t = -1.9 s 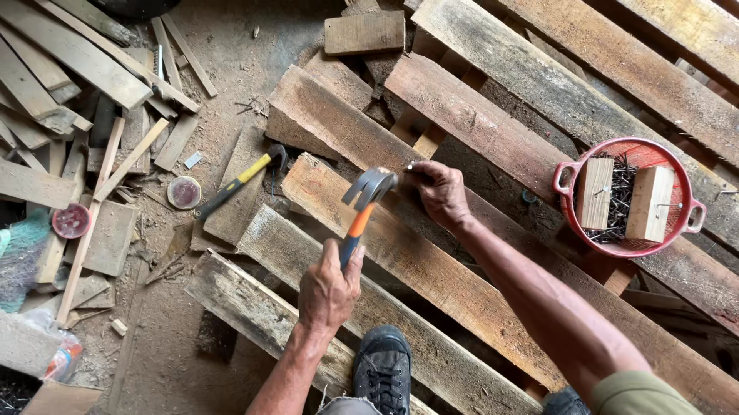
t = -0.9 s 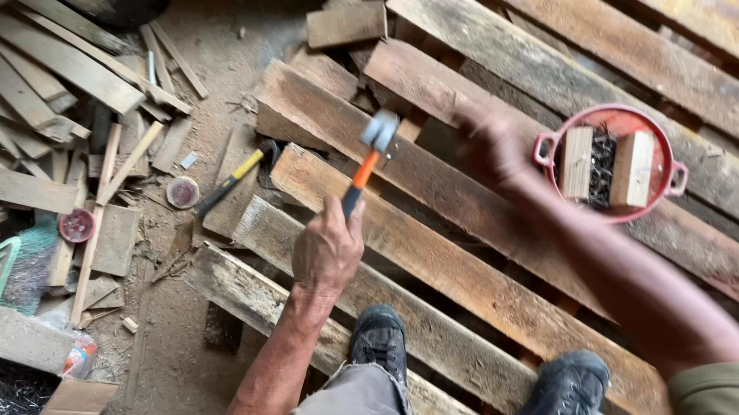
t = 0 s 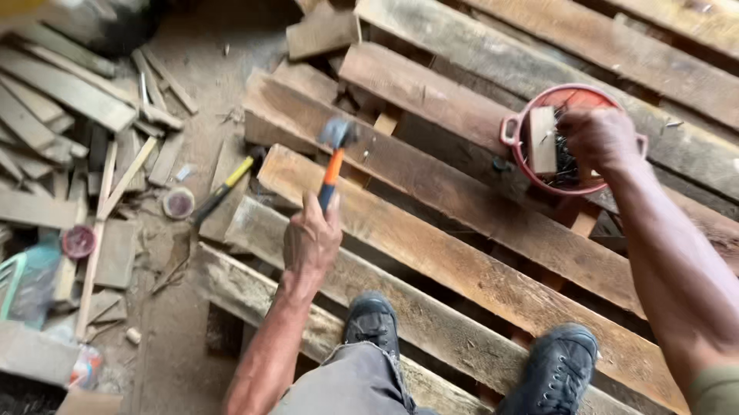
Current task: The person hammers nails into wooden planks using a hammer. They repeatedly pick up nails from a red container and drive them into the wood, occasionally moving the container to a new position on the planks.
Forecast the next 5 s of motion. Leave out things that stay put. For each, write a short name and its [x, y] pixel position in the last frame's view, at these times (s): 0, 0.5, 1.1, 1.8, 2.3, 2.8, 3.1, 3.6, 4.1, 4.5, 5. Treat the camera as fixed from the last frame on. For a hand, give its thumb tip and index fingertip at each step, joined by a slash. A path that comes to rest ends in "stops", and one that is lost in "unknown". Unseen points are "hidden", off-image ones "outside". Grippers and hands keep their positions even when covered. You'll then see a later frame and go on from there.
claw hammer with orange and blue handle: [334, 165] [340, 159] [324, 160] [344, 177] [347, 181] [344, 169] [353, 180] [350, 180] [350, 163] [376, 99] [387, 108]
metal nail: hidden hidden [608, 99] hidden hidden hidden hidden [433, 80] [412, 80] stops
left hand: [337, 199]/[322, 209] [338, 194]/[332, 203] [337, 196]/[329, 189] [344, 210]/[336, 217] [349, 213]/[338, 220] [345, 200]/[336, 212] [353, 210]/[342, 213] [351, 208]/[341, 217] [352, 193]/[345, 202] [370, 124]/[359, 134] [381, 130]/[369, 138]
right hand: [569, 132]/[558, 123] [566, 119]/[561, 118] [618, 101]/[625, 90] [465, 307]/[404, 271] unknown

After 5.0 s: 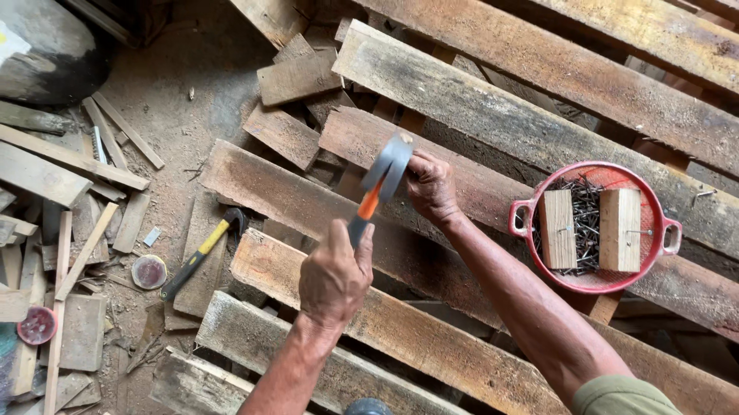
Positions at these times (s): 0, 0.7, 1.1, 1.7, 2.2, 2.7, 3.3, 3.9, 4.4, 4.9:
claw hammer with orange and blue handle: [371, 201] [366, 192] [350, 186] [367, 196] [366, 189] [367, 201] [359, 174] [382, 167] [377, 168] [386, 184]
metal nail: hidden hidden hidden hidden [472, 140] [441, 137] [406, 136] [399, 141] hidden hidden
left hand: [364, 231]/[351, 234] [372, 226]/[355, 222] [355, 230]/[342, 238] [375, 234]/[358, 236] [362, 230]/[343, 225] [371, 237]/[361, 241] [359, 214]/[347, 221] [396, 202]/[374, 197] [419, 200]/[385, 188] [394, 213]/[380, 209]
right hand: [402, 163]/[397, 168] [431, 155]/[429, 139] [434, 150]/[433, 133] [441, 168]/[460, 149] [457, 132]/[453, 138] [436, 140]/[432, 136] [401, 137]/[400, 135] [399, 145]/[398, 145] [433, 153]/[436, 127] [435, 154]/[439, 129]

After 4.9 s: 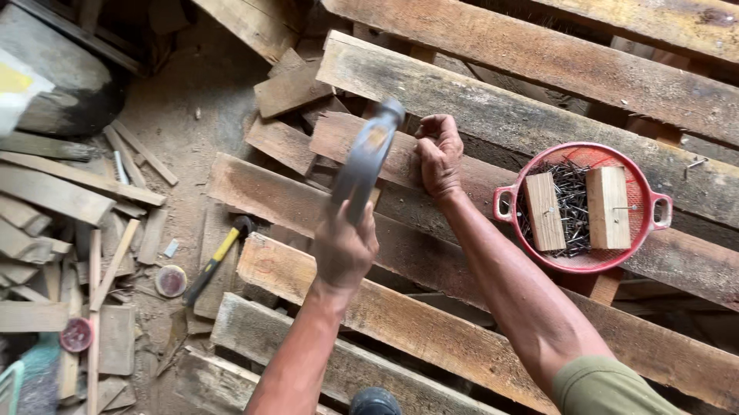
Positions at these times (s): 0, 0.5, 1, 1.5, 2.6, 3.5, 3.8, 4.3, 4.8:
claw hammer with orange and blue handle: [363, 175] [361, 155] [367, 147] [373, 160] [359, 177] [370, 175] [372, 175] [371, 179] [373, 182]
red basket of nails with two wood blocks: [582, 207] [582, 207] [582, 207] [585, 200] [663, 37] stops
left hand: [371, 201]/[360, 199] [365, 197]/[348, 192] [381, 190]/[366, 186] [377, 197]/[363, 202] [368, 201]/[349, 219] [378, 198]/[366, 211] [380, 200]/[360, 209] [382, 203]/[360, 216] [383, 205]/[359, 217]
right hand: [420, 146]/[422, 123] [415, 138]/[411, 124] [621, 162]/[672, 148] [633, 212]/[621, 212] [705, 87]/[702, 78] [644, 70]/[621, 41] [630, 52]/[620, 49] [678, 26]/[670, 28] [697, 49]/[687, 57]

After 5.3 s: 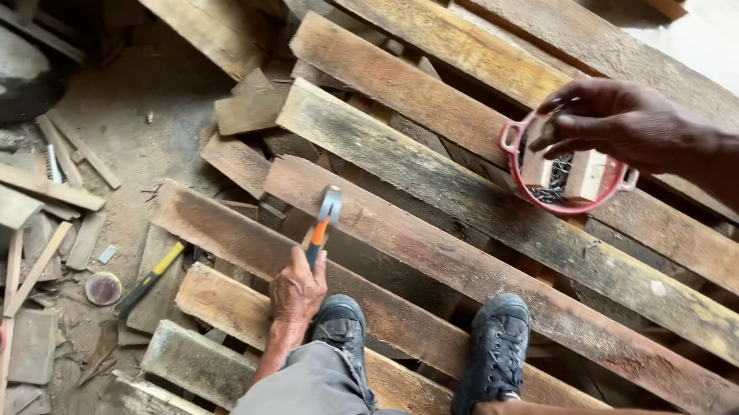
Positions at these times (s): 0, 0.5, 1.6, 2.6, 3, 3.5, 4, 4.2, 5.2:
claw hammer with orange and blue handle: [320, 231] [313, 229] [325, 180] [329, 158] [321, 153] [318, 146] [315, 170] [344, 181] [347, 136]
metal nail: [547, 116] [378, 142] [366, 141] [362, 145] [362, 145] [362, 145] hidden hidden hidden
metal nail: hidden hidden hidden hidden hidden hidden hidden [407, 117] [377, 126]
left hand: [324, 256]/[305, 263] [317, 253]/[304, 261] [323, 207]/[318, 219] [334, 187]/[327, 184] [332, 195]/[323, 201] [332, 191]/[319, 196] [336, 186]/[327, 184] [346, 213]/[328, 210] [347, 172]/[338, 179]
right hand: [568, 126]/[542, 119] [376, 129]/[375, 126] [364, 142]/[364, 142] [382, 146]/[377, 138] [400, 131]/[395, 114] [414, 110]/[408, 112] [413, 106]/[411, 108] [408, 106]/[408, 107] [378, 130]/[375, 125]

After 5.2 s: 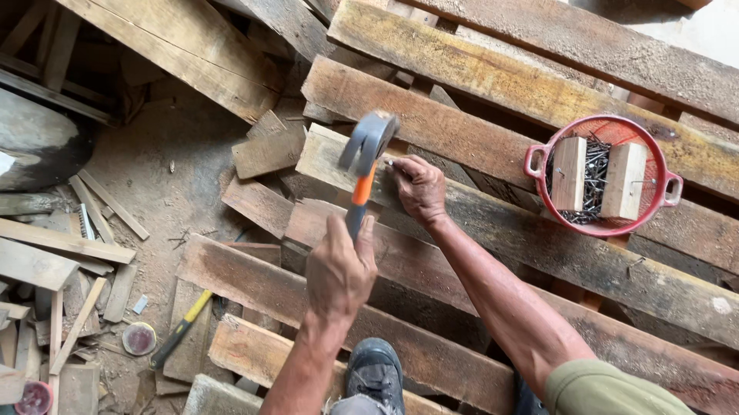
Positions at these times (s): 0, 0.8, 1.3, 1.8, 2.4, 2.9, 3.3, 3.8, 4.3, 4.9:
claw hammer with orange and blue handle: [363, 187] [374, 185] [379, 183] [373, 197] [369, 199] [368, 200] [363, 193] [387, 146] [389, 150] [384, 136]
left hand: [366, 224]/[357, 230] [373, 228]/[357, 229] [379, 221]/[366, 225] [374, 228]/[366, 223] [372, 229]/[356, 236] [369, 229]/[354, 235] [365, 227]/[354, 238] [386, 173]/[374, 181] [397, 174]/[384, 180] [382, 176]/[371, 187]
right hand: [392, 167]/[389, 163] [414, 166]/[414, 150] [606, 137]/[625, 171] [578, 224]/[590, 195] [616, 192]/[616, 181] [527, 122]/[529, 118] [411, 121]/[408, 117] [406, 120]/[406, 119] [432, 120]/[425, 108] [588, 183]/[582, 165]

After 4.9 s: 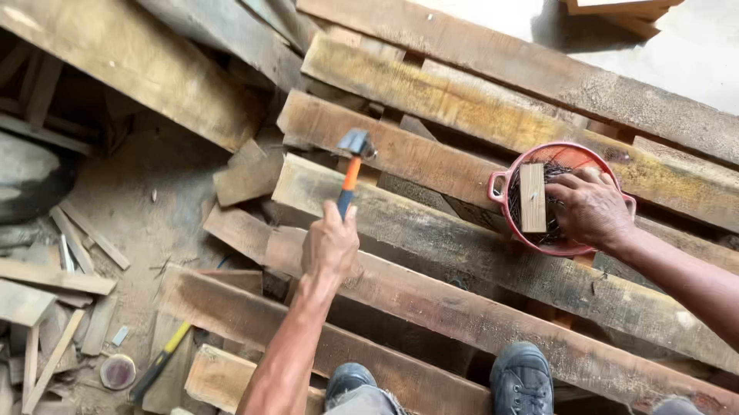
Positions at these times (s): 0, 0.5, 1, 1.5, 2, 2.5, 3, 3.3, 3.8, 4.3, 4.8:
claw hammer with orange and blue handle: [352, 172] [342, 178] [334, 160] [339, 176] [366, 157] [374, 148] [366, 144] [370, 151] [381, 128] [367, 161] [357, 154]
metal nail: hidden hidden [429, 114] [390, 130] [388, 132] [386, 134] [384, 136] [384, 136] [384, 136] hidden hidden
small bunch of nails: hidden hidden hidden hidden hidden hidden hidden hidden hidden [450, 80] [433, 75]
left hand: [352, 210]/[343, 220] [342, 212]/[334, 221] [337, 199]/[331, 205] [345, 207]/[336, 215] [366, 187]/[356, 190] [369, 192]/[356, 194] [364, 183]/[356, 192] [372, 182]/[362, 188] [389, 169]/[371, 170] [369, 185]/[355, 190] [352, 187]/[340, 193]
right hand: [551, 208]/[544, 191] [556, 172]/[572, 178] [429, 126]/[433, 134] [390, 127]/[393, 124] [384, 135]/[382, 132] [427, 148]/[418, 137] [553, 216]/[544, 194] [553, 198]/[544, 195] [572, 174]/[576, 182] [457, 91]/[457, 75] [443, 75]/[434, 67]

